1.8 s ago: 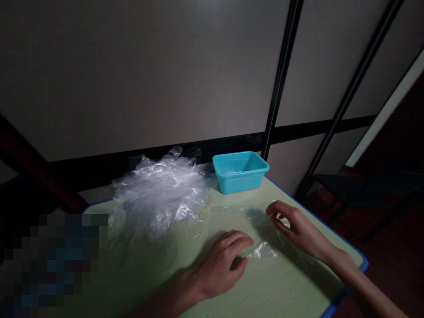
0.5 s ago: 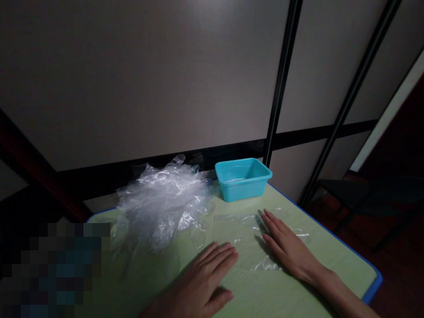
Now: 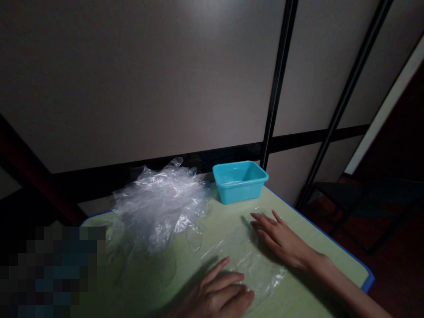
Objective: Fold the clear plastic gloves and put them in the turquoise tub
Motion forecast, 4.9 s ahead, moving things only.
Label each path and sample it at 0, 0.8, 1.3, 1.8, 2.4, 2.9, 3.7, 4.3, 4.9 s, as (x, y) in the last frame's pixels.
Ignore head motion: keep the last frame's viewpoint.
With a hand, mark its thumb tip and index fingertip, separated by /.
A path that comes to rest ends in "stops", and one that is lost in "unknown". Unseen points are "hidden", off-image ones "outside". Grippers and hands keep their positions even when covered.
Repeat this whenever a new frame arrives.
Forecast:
clear plastic glove: (244, 254) (258, 274) (261, 276) (260, 274) (259, 277) (260, 277) (256, 243) (249, 243) (251, 242)
left hand: (245, 317)/(264, 302) (241, 310)/(251, 256) (233, 239)/(253, 248) (243, 235)/(263, 250) (227, 234)/(249, 251) (230, 239)/(250, 254) (240, 248)/(252, 250) (234, 238)/(245, 246) (234, 241)/(233, 230)
right hand: (259, 233)/(249, 216) (277, 295)/(258, 245) (289, 246)/(271, 248) (277, 237)/(275, 258) outside outside (273, 220)/(266, 233) (271, 243)/(268, 232) (275, 237)/(273, 223)

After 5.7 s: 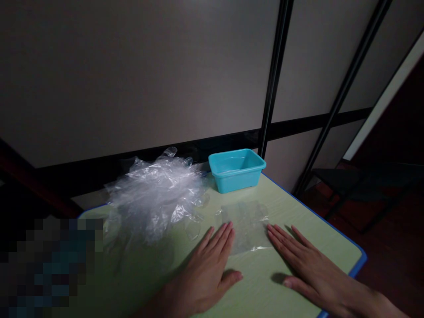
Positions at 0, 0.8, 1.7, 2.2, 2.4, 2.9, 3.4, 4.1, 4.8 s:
clear plastic glove: (245, 228) (241, 229) (246, 227) (243, 238) (236, 245) (239, 241) (232, 242) (231, 241) (237, 240)
left hand: (240, 276)/(239, 233) (234, 249)/(230, 217) (231, 257)/(237, 249) (218, 203)/(218, 211) (228, 201)/(229, 207) (220, 223)/(227, 214) (212, 250)/(222, 230) (202, 253)/(220, 235) (209, 237)/(218, 231)
right hand: (281, 285)/(268, 235) (253, 239)/(248, 207) (283, 243)/(275, 242) (276, 223)/(277, 230) (268, 236)/(274, 242) (256, 222)/(246, 208) (238, 239)/(233, 209) (240, 235)/(235, 208) (274, 248)/(277, 256)

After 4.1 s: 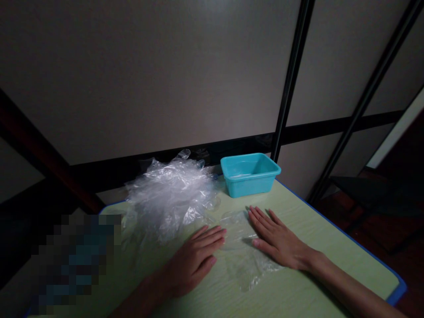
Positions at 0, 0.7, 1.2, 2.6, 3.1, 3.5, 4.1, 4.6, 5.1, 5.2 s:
clear plastic glove: (243, 248) (250, 249) (249, 247) (242, 224) (240, 225) (242, 224) (250, 224) (244, 224) stops
left hand: (213, 258)/(231, 241) (220, 242)/(230, 236) (221, 243)/(230, 242) (216, 233)/(218, 219) (215, 231)/(213, 218) (213, 228)/(211, 218) (266, 239)/(252, 209) (246, 237)/(238, 210) (223, 244)/(232, 219) (222, 240)/(232, 219)
right hand: (252, 243)/(247, 214) (291, 262)/(293, 271) (294, 267)/(282, 266) (263, 219)/(258, 208) (264, 220)/(256, 208) (260, 217)/(252, 215) (253, 229)/(248, 209) (252, 228)/(248, 208) (266, 208)/(257, 197) (268, 205)/(258, 198)

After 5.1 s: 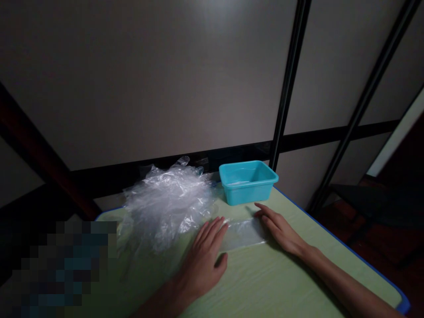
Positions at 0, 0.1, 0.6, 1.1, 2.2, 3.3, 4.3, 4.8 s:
clear plastic glove: (244, 233) (243, 236) (242, 244) (239, 240) (241, 250) (241, 253) (238, 248) (237, 247)
left hand: (220, 255)/(229, 228) (218, 250)/(229, 228) (248, 278)/(257, 244) (267, 316)/(269, 259) (221, 243)/(227, 223) (230, 269)/(237, 236) (229, 283)/(237, 266) (231, 283)/(238, 266)
right hand: (264, 217)/(255, 205) (266, 214)/(257, 207) (263, 223)/(258, 227) (261, 237)/(261, 238) (263, 275)/(264, 275) (257, 277)/(249, 265) (257, 274)/(260, 276) (256, 269)/(258, 276)

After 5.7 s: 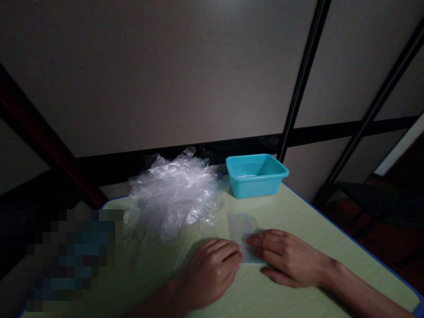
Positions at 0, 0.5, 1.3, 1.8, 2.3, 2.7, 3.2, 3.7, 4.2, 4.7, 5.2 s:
clear plastic glove: (244, 238) (246, 243) (243, 227) (239, 231) (240, 231) stops
left hand: (239, 264)/(248, 262) (234, 272)/(246, 250) (228, 241)/(223, 213) (231, 240)/(222, 210) (228, 246)/(233, 224) (239, 263)/(243, 230) (236, 264)/(242, 231) (236, 269)/(243, 229) (237, 278)/(247, 234) (238, 275)/(246, 232) (231, 264)/(237, 220)
right hand: (265, 273)/(253, 258) (264, 261)/(251, 254) (250, 220)/(251, 210) (243, 266)/(233, 224) (245, 265)/(236, 219) unknown

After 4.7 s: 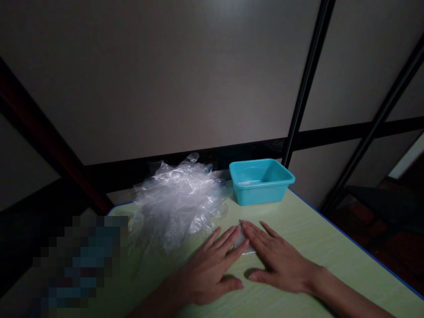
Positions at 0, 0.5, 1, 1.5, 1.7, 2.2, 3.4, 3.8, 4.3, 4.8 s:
clear plastic glove: (245, 240) (246, 238) (246, 238) (247, 256) (248, 259) (250, 253) (263, 218) (272, 166) (262, 171) (253, 184)
left hand: (243, 289)/(251, 242) (235, 275)/(241, 228) (234, 262)/(243, 238) (235, 240)/(232, 252) (234, 238)/(229, 251) (233, 237)/(230, 250) (231, 199)/(225, 201) (237, 180)/(230, 184) (237, 186)/(232, 185) (239, 187)/(233, 186)
right hand: (252, 282)/(242, 228) (263, 255)/(259, 254) (262, 247)/(260, 251) (251, 244)/(256, 232) (252, 244)/(256, 230) (255, 234)/(257, 221) (270, 211)/(264, 202) (276, 162)/(272, 156) (266, 167)/(261, 163) (257, 179)/(250, 172)

